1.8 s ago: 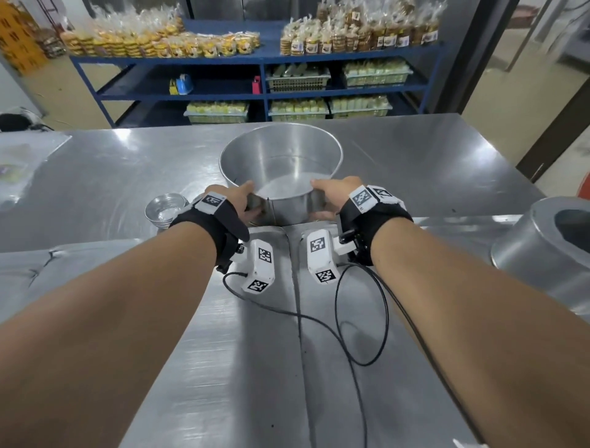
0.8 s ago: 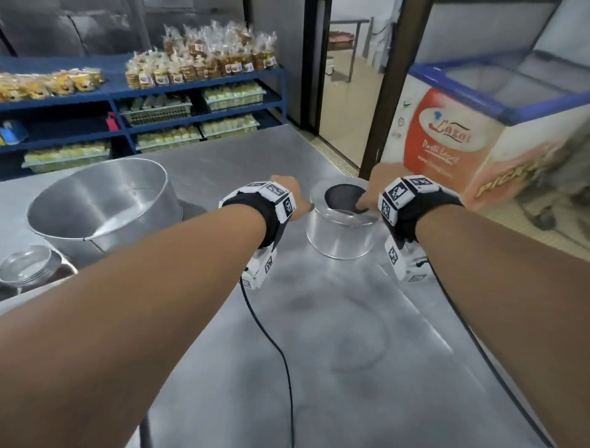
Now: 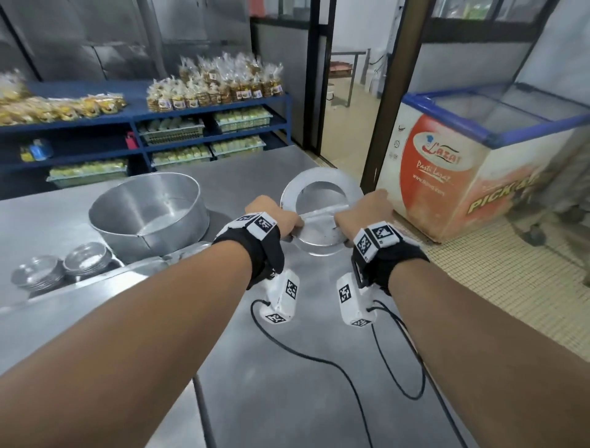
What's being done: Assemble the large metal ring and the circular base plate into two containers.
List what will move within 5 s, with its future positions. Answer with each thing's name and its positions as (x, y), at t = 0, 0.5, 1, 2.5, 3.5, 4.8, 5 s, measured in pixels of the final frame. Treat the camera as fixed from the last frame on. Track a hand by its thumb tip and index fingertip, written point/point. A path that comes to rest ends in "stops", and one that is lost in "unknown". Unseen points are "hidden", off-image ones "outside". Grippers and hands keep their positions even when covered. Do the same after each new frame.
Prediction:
smaller metal ring mould: (321, 209) (136, 350) hidden hidden hidden hidden hidden
left hand: (306, 222)/(288, 225) (32, 342)/(60, 373) unknown
right hand: (340, 219)/(367, 203) (169, 387)/(217, 331) unknown

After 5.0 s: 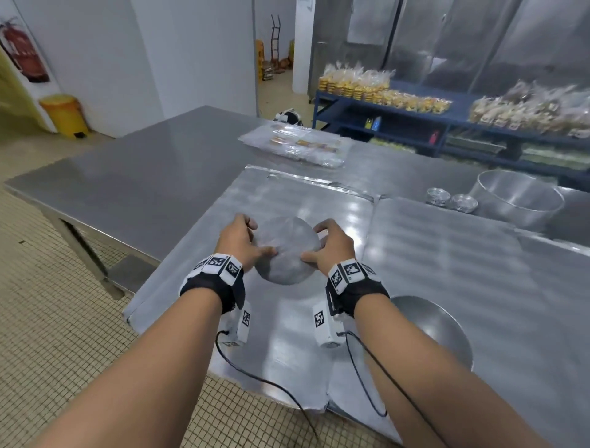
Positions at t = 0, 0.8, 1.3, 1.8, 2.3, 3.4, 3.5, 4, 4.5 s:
smaller metal ring mould: (433, 331) (433, 331) (433, 331) (430, 352) (485, 285) outside outside outside outside
circular metal base plate: (287, 249) (439, 319) (431, 355) (423, 356) (481, 285) outside outside outside outside
left hand: (277, 253)/(253, 231) (431, 304)/(431, 276) (420, 328)/(416, 320) (384, 305)/(384, 306) (441, 261)/(441, 255) (575, 249)/(571, 245) (584, 239)/(575, 236) (589, 217)/(566, 219) (584, 224)/(564, 221)
right hand: (304, 258)/(316, 235) (459, 309)/(459, 292) (443, 347)/(436, 330) (463, 343)/(459, 330) (513, 305)/(511, 288) outside outside outside outside

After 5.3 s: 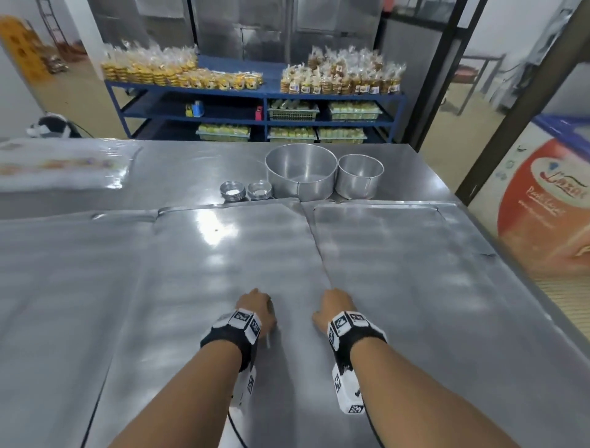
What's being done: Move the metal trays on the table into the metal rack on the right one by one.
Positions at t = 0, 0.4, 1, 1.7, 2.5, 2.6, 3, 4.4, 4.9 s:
flat metal baking tray: (230, 291) (230, 291) (256, 313) (266, 331) (360, 336) (367, 334) (385, 323) (374, 322) (366, 341)
left hand: (270, 315)/(268, 308) (202, 401)/(192, 360) unknown
right hand: (320, 313)/(324, 311) (316, 385)/(340, 368) (299, 428)/(354, 409) outside outside outside outside (561, 419)/(582, 425) outside

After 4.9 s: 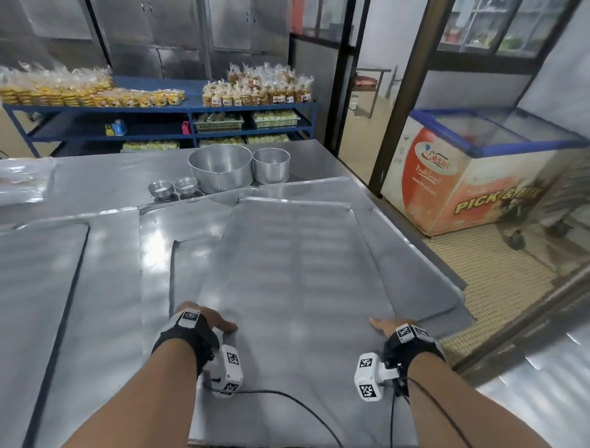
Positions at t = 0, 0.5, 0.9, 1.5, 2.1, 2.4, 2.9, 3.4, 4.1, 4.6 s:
flat metal baking tray: (297, 296) (226, 348) outside outside hidden hidden outside outside outside outside
left hand: (238, 331)/(209, 330) (165, 339)/(151, 346) (109, 394)/(81, 410) outside outside outside outside outside/(410, 439) (540, 419)/(509, 405) (565, 389)/(520, 363)
right hand: (367, 313)/(392, 330) (334, 379)/(361, 399) outside outside unknown

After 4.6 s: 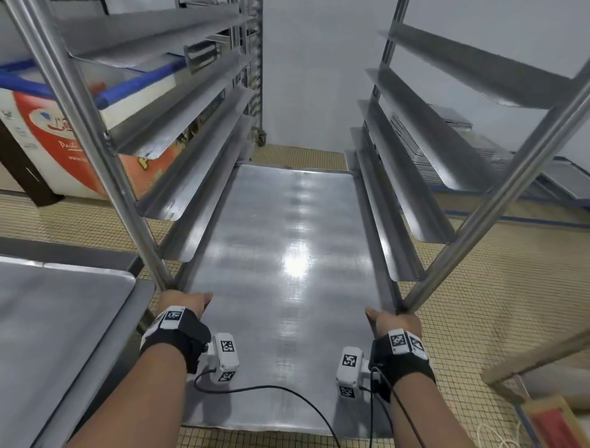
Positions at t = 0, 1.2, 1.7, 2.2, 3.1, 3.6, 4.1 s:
flat metal baking tray: (293, 272) (276, 321) (282, 271) (290, 225) (286, 219) (277, 249) (277, 249)
left hand: (210, 296)/(183, 302) (231, 431)/(236, 352) (226, 371)/(243, 313) (236, 313)/(251, 271) (248, 310)/(247, 273) outside/(72, 430) outside
right hand: (367, 310)/(390, 317) (327, 442)/(329, 372) (335, 380)/(326, 332) (329, 324)/(324, 286) (317, 314)/(320, 278) (195, 392)/(204, 384) outside

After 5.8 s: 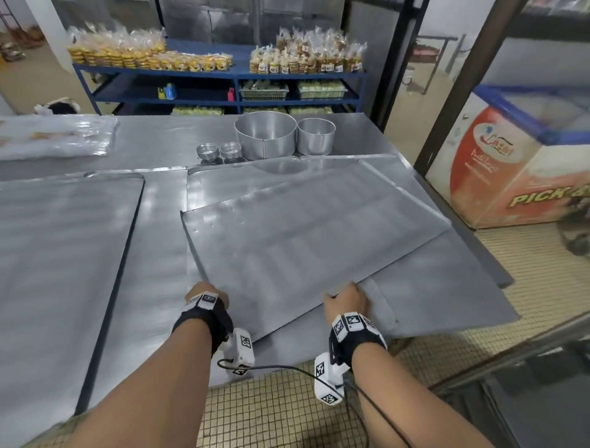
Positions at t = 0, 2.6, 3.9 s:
flat metal baking tray: (304, 240) (324, 335) (104, 427)
right hand: (330, 298)/(345, 296) outside outside

